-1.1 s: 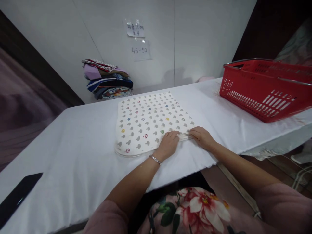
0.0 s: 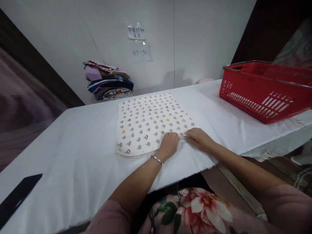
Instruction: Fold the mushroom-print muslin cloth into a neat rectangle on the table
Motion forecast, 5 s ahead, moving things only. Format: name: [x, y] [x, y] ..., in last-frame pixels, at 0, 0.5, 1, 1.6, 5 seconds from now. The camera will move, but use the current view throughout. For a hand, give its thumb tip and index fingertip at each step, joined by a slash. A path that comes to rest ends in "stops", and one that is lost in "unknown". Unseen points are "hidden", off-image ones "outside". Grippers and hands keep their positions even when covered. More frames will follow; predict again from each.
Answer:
white mushroom-print muslin cloth: [151, 120] [150, 119] [150, 119] [150, 119] [153, 126]
left hand: [175, 140]/[178, 142] [175, 142]/[178, 143] [175, 144]/[179, 143] [178, 146]/[180, 145] unknown
right hand: [189, 139]/[185, 135] [174, 127]/[170, 126] [166, 121]/[164, 120] [158, 112]/[157, 111] [149, 104]/[151, 103]

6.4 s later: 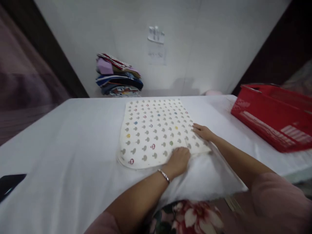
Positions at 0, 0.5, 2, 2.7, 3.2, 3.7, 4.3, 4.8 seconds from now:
left hand: [186, 159]/[188, 160] [187, 155]/[188, 158] [190, 158]/[190, 160] [189, 156]/[189, 154] [189, 154]/[188, 157] stops
right hand: [193, 130]/[191, 127] [214, 156]/[211, 148] [213, 151]/[210, 147] [213, 149]/[210, 148] [212, 149]/[209, 146] [212, 149]/[209, 146] [210, 149]/[209, 145] [207, 150]/[214, 153]

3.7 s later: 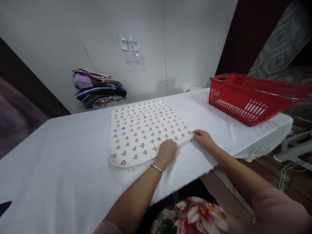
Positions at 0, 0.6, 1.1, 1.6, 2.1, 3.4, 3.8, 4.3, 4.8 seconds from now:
left hand: [176, 147]/[175, 148] [175, 146]/[174, 148] [173, 147]/[176, 147] [173, 146]/[175, 145] [172, 147]/[175, 148] [183, 145]/[184, 146] [183, 146]/[184, 146] [183, 147]/[184, 147] [185, 144]/[185, 144]
right hand: [195, 136]/[192, 134] [193, 136]/[192, 133] [191, 137]/[196, 138] [191, 134]/[194, 134] [192, 133]/[193, 132] [195, 142]/[191, 133] [194, 139]/[191, 139] stops

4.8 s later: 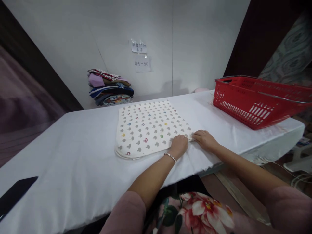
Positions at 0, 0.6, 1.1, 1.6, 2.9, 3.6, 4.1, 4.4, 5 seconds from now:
left hand: [186, 142]/[186, 142] [173, 146]/[175, 147] [165, 146]/[167, 145] [168, 147]/[169, 147] [168, 147]/[170, 148] [168, 144]/[170, 144] [169, 145]/[169, 146] [169, 147]/[169, 149] [167, 145]/[169, 147]

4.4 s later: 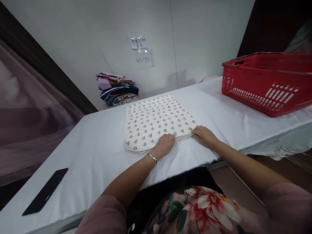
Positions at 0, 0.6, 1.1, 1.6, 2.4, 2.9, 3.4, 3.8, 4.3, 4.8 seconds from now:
left hand: [173, 141]/[173, 142] [170, 139]/[173, 140] [173, 141]/[173, 143] [174, 141]/[175, 144] [175, 143]/[177, 143] [177, 142]/[177, 141] [168, 144]/[171, 143] [164, 146]/[166, 143] [153, 145]/[156, 144] [160, 147]/[160, 147]
right hand: [193, 135]/[191, 134] [193, 135]/[191, 134] [193, 135]/[191, 134] [193, 135]/[191, 135] [193, 136]/[190, 135] [182, 140]/[180, 139] [181, 141]/[178, 140] [175, 142]/[172, 140] stops

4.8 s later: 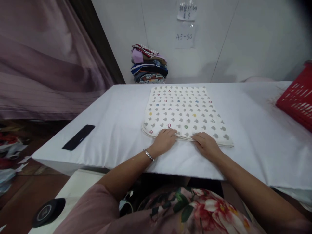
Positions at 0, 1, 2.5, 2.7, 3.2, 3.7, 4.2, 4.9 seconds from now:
left hand: [176, 139]/[176, 139] [175, 143]/[175, 143] [184, 144]/[183, 144] [182, 141]/[182, 141] [181, 142]/[180, 143] [186, 142]/[187, 143] [184, 143]/[182, 144] [178, 143]/[180, 143]

